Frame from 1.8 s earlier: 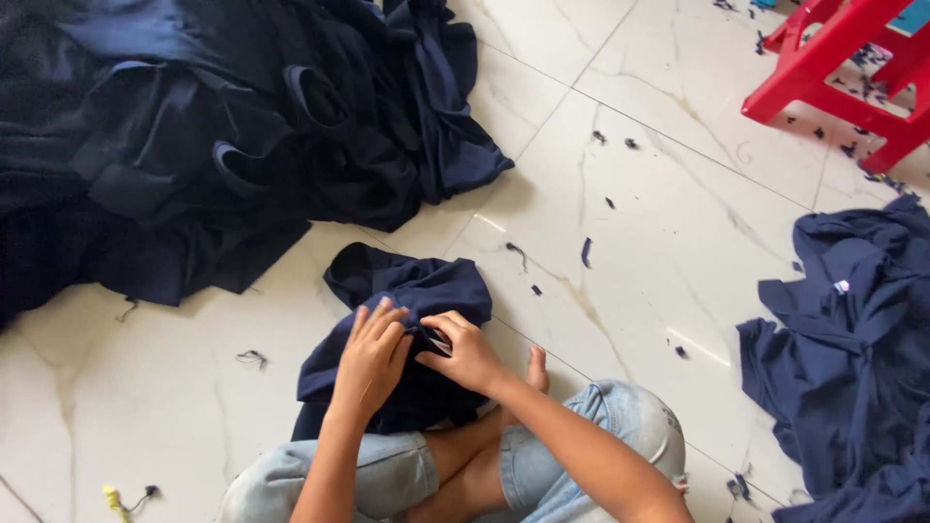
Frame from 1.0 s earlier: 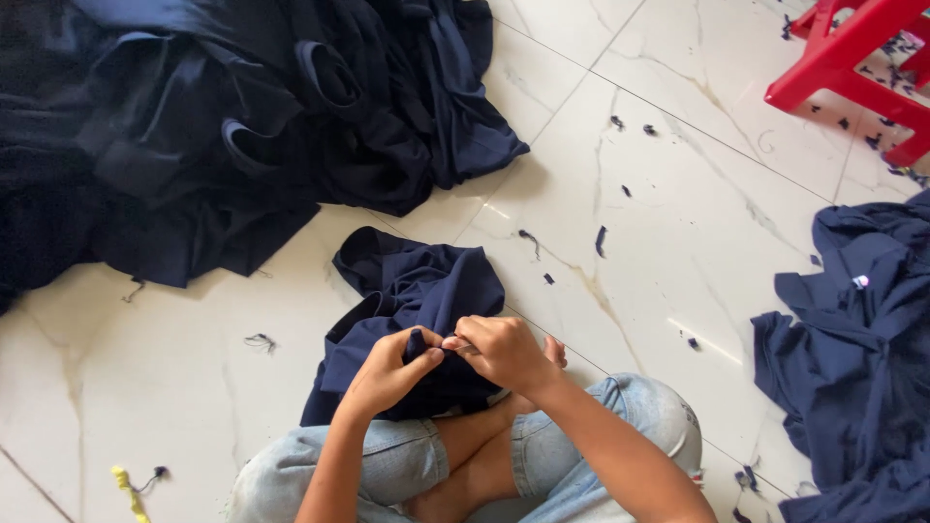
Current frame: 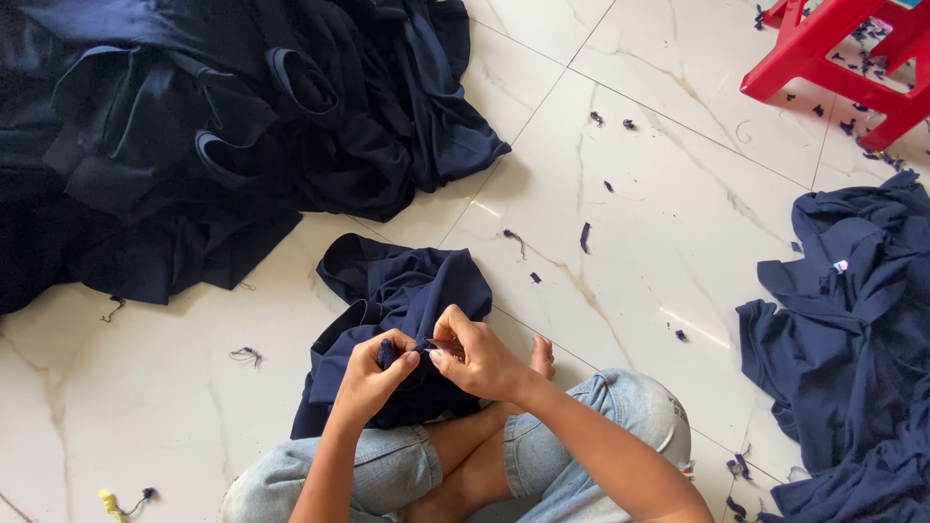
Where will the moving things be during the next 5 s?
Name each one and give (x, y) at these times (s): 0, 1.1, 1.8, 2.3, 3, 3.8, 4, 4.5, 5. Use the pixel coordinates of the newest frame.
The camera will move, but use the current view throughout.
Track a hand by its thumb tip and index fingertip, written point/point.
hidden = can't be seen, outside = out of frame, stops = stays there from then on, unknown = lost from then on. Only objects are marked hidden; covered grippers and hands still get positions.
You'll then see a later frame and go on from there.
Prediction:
left hand: (417, 353)/(417, 360) (419, 355)/(419, 350) (422, 359)/(420, 350) (413, 354)/(421, 333) (422, 361)/(425, 358) (420, 361)/(413, 369) (424, 359)/(417, 366) (432, 356)/(425, 366) (433, 364)/(424, 372)
right hand: (433, 350)/(441, 342) (444, 354)/(450, 346) (445, 349)/(451, 348) (435, 366)/(449, 355) (435, 361)/(446, 356) (441, 363)/(449, 352) (439, 364)/(445, 352) (441, 357)/(447, 354) (439, 365)/(447, 360)

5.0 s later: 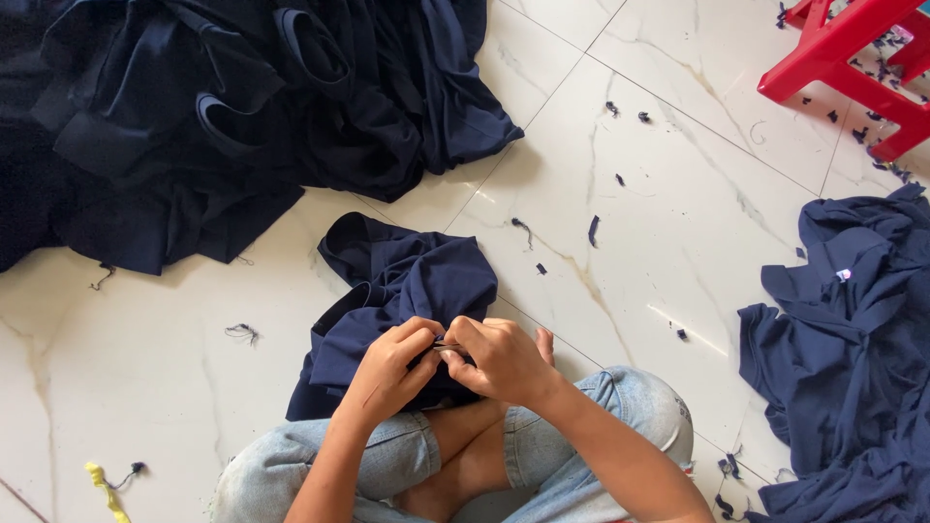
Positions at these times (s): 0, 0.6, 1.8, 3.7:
small metal thread snips: (449, 347) (470, 346) (445, 352) hidden
left hand: (440, 350)/(431, 357) (435, 351)/(434, 345) (414, 335)/(420, 337) unknown

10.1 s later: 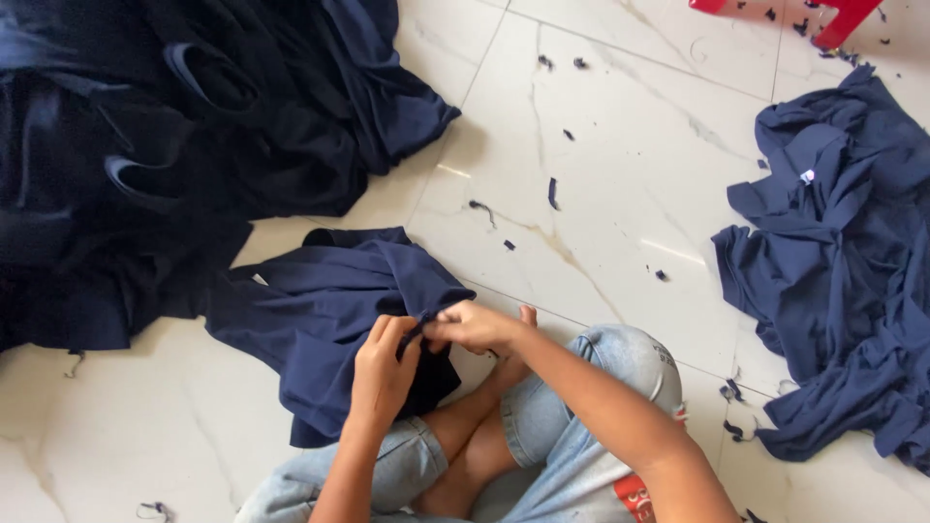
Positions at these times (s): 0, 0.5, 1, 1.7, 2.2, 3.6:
navy blue polo shirt: (341, 320) (328, 320) (327, 317) (327, 314) (322, 318) (320, 322)
small metal thread snips: (471, 309) (471, 319) (450, 320) (460, 316) hidden (464, 320)
left hand: (418, 339)/(416, 325) (413, 337)/(393, 311) (390, 326)/(396, 302) (387, 335)/(389, 342) (411, 335)/(410, 343) (401, 330)/(400, 339)
right hand: (420, 328)/(430, 345) (443, 320)/(427, 303) (423, 329)/(414, 289) (439, 322)/(428, 313) (416, 335)/(416, 338) (440, 322)/(441, 322)

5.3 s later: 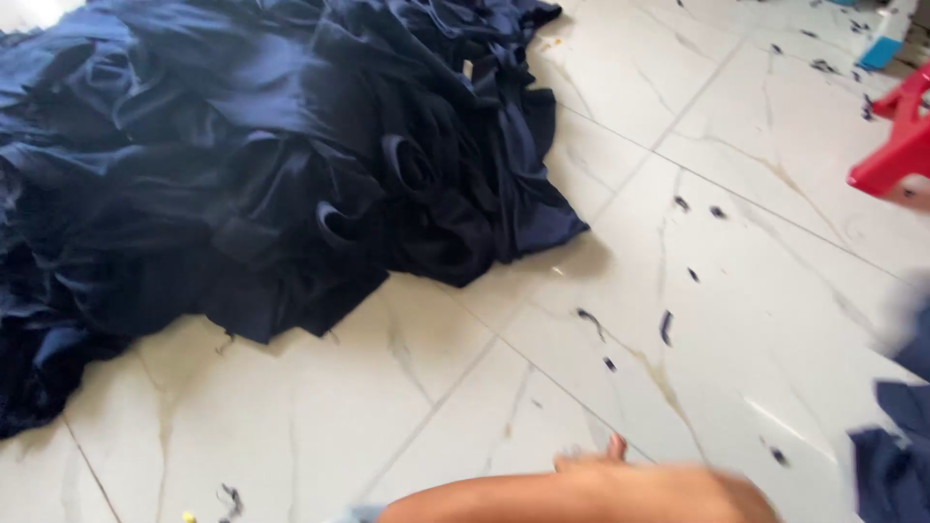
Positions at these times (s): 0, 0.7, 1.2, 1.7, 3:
navy blue polo shirt: (276, 102) (250, 107) (483, 391) (510, 489) (562, 371)
left hand: (636, 444)/(619, 451) (337, 222)/(335, 217) (466, 481)/(430, 465) (549, 444)/(518, 319) (464, 396)/(443, 415)

